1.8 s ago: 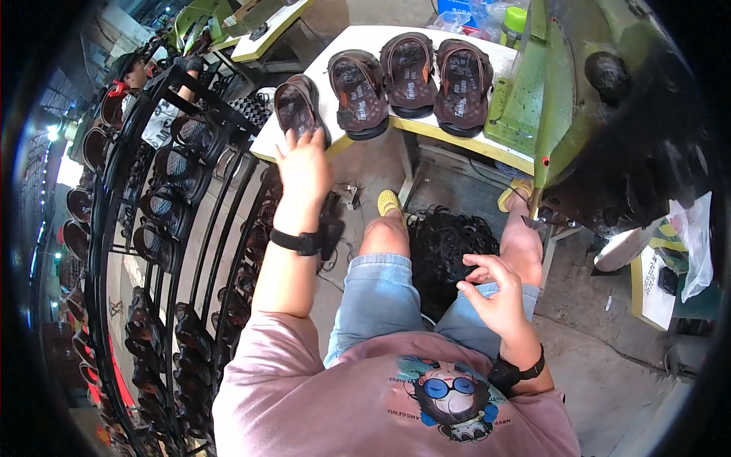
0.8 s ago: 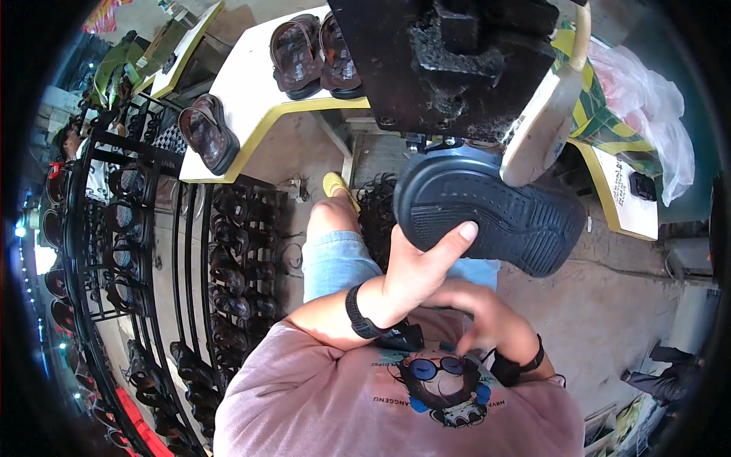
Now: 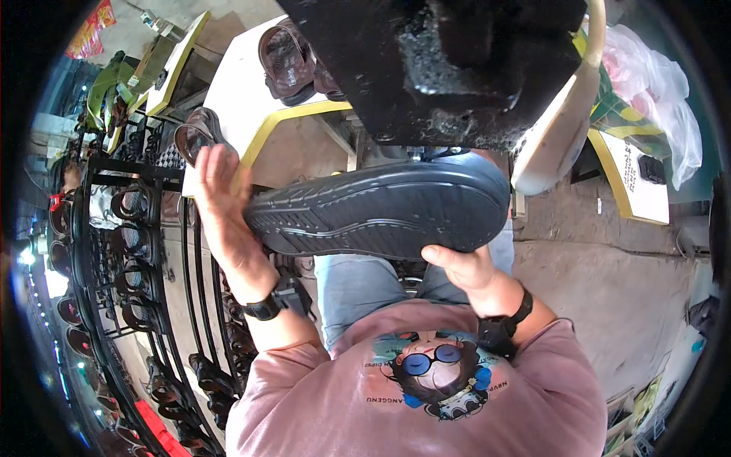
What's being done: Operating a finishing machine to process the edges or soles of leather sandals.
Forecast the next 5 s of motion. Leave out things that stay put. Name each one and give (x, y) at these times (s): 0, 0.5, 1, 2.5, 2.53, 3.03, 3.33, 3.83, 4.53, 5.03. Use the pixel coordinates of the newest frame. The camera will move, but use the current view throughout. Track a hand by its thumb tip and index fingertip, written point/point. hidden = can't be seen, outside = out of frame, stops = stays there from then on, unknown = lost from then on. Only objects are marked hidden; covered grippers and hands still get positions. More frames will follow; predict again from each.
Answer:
brown leather sandal: (377, 211) (412, 216) (438, 204) (424, 210) (426, 211) (337, 224) (233, 109) stops
brown leather sandal: (286, 63) (286, 63) (286, 63) (286, 63) (286, 63) (286, 63) (286, 63) (279, 116) (503, 222) (430, 205)
left hand: (219, 196)/(214, 139) (386, 242)/(361, 191) (438, 245)/(435, 183) (407, 215)/(395, 187) (407, 214)/(396, 187) (294, 198)/(274, 176) (256, 131)/(251, 103) (309, 167)/(306, 151) (477, 225)/(476, 200) (319, 225)/(340, 180)
right hand: (420, 255)/(423, 205) (428, 236)/(441, 201) (439, 196)/(475, 159) (414, 247)/(456, 183) (421, 246)/(457, 182) (404, 236)/(418, 183) (420, 224)/(426, 187) (385, 223)/(387, 185) (459, 351)/(453, 310) (502, 246)/(504, 189)

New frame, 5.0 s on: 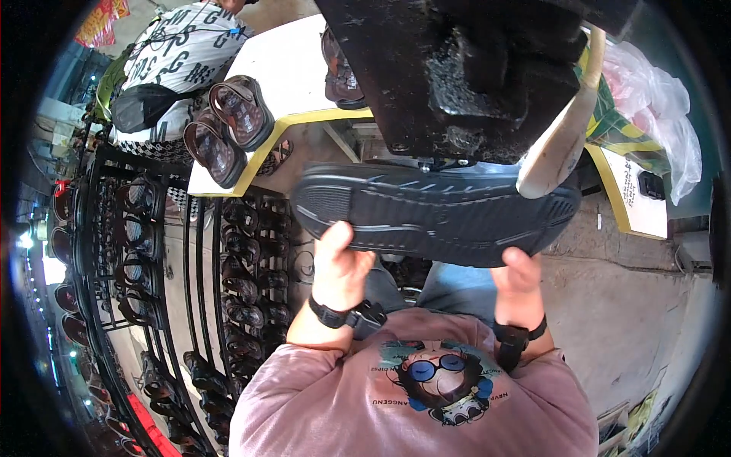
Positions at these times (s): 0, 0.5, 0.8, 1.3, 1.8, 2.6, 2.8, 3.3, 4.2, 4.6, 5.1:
brown leather sandal: (434, 214) (386, 210) (420, 228) (430, 219) (447, 215) (425, 227) (433, 220) (433, 240) (444, 221) (255, 186) (286, 78)
left hand: (325, 229)/(348, 187) (368, 216)/(361, 162) (406, 241)/(388, 185) (429, 243)/(417, 191) (340, 228)/(361, 197) (421, 222)/(408, 193) (418, 222)/(412, 199) (406, 205)/(398, 192) (420, 213)/(403, 189) (281, 216)/(241, 185) (350, 114)/(353, 89)
right hand: (502, 257)/(506, 202) (374, 250)/(376, 203) (420, 228)/(448, 194) (435, 205)/(483, 168) (471, 253)/(477, 205) (417, 252)/(467, 190) (446, 253)/(474, 193) (456, 249)/(466, 195) (464, 245)/(480, 187) (436, 241)/(458, 207) (406, 238)/(413, 211)

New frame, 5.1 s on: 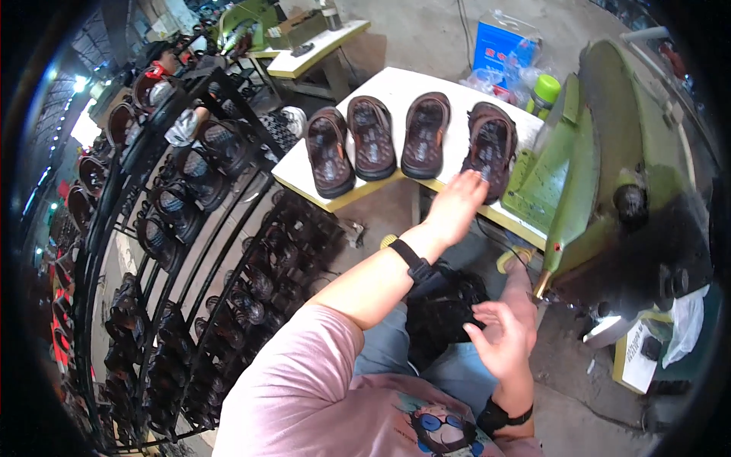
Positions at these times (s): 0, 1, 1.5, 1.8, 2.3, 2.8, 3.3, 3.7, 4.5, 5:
brown leather sandal: (489, 149) (557, 346) (499, 317) (484, 311) (498, 329) (527, 323) (533, 328) (495, 308) (501, 310) (514, 322)
left hand: (463, 198)/(475, 179) (531, 344)/(539, 321) (408, 290)/(432, 257) (383, 233)/(389, 183) (457, 333)/(454, 291) (500, 343)/(510, 300) (464, 314)/(481, 283) (406, 213)/(404, 186) (505, 322)/(496, 277) (502, 327)/(498, 298)
right hand: (467, 326)/(482, 307) (508, 392)/(509, 360) (515, 372)/(530, 332) (481, 351)/(503, 313) (497, 344)/(515, 318) (517, 320)/(557, 307) (521, 363)/(531, 335) (481, 334)/(494, 308) (463, 323)/(481, 292) (483, 339)/(524, 309)

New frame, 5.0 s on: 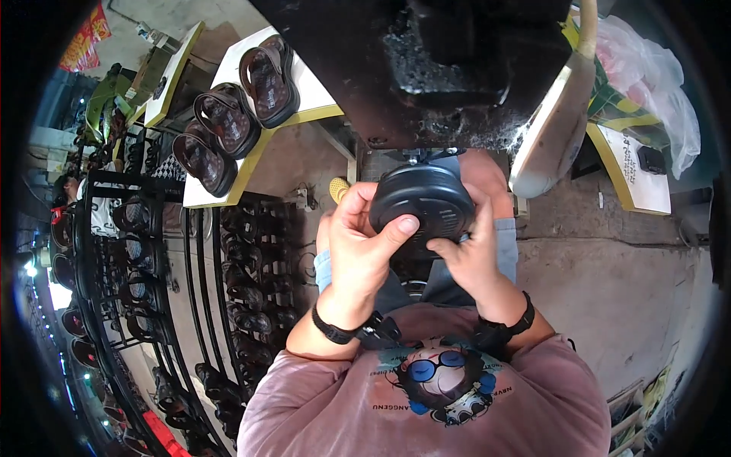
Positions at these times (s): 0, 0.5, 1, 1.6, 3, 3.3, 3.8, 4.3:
brown leather sandal: (204, 161) (204, 161) (204, 161) (198, 146) hidden hidden hidden hidden
brown leather sandal: (226, 119) (226, 119) (226, 119) (245, 110) hidden hidden hidden hidden
brown leather sandal: (420, 209) (428, 213) (290, 68) (342, 54) hidden hidden hidden hidden
pair of brown leather sandals: hidden hidden hidden hidden hidden hidden (259, 244) (307, 215)
brown leather sandal: hidden hidden hidden hidden hidden hidden (288, 291) (266, 289)
left hand: (414, 222)/(394, 190) (378, 222)/(377, 189) (323, 131)/(303, 103) (234, 113)/(218, 122) (223, 278)/(209, 283) (269, 315)/(260, 326) (273, 299)/(273, 306) (263, 302)/(259, 292)
right hand: (418, 241)/(455, 182) (446, 221)/(472, 176) (387, 231)/(398, 207) (303, 74)/(343, 47) (227, 238)/(214, 224) (262, 252)/(257, 227) (264, 249)/(266, 238) (342, 206)/(345, 200)

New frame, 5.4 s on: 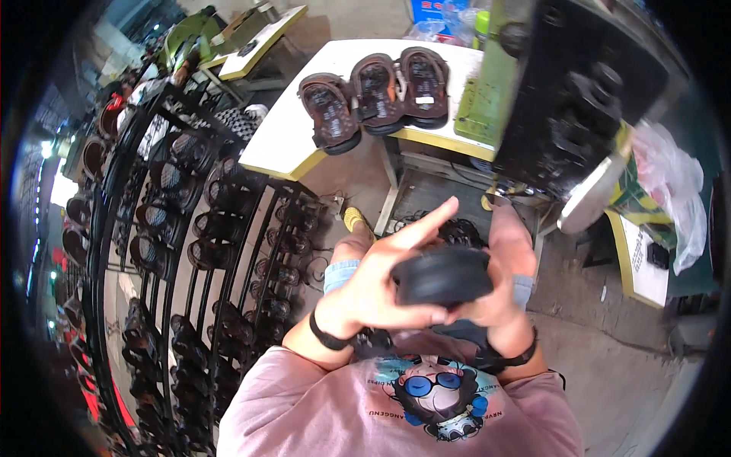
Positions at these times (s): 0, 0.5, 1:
brown leather sandal: (443, 278) (538, 259) (465, 236)
left hand: (451, 315)/(466, 255) (512, 262)/(515, 234) (385, 228)/(401, 193)
right hand: (436, 317)/(454, 253) (531, 348)/(522, 297) (515, 287)/(526, 244)

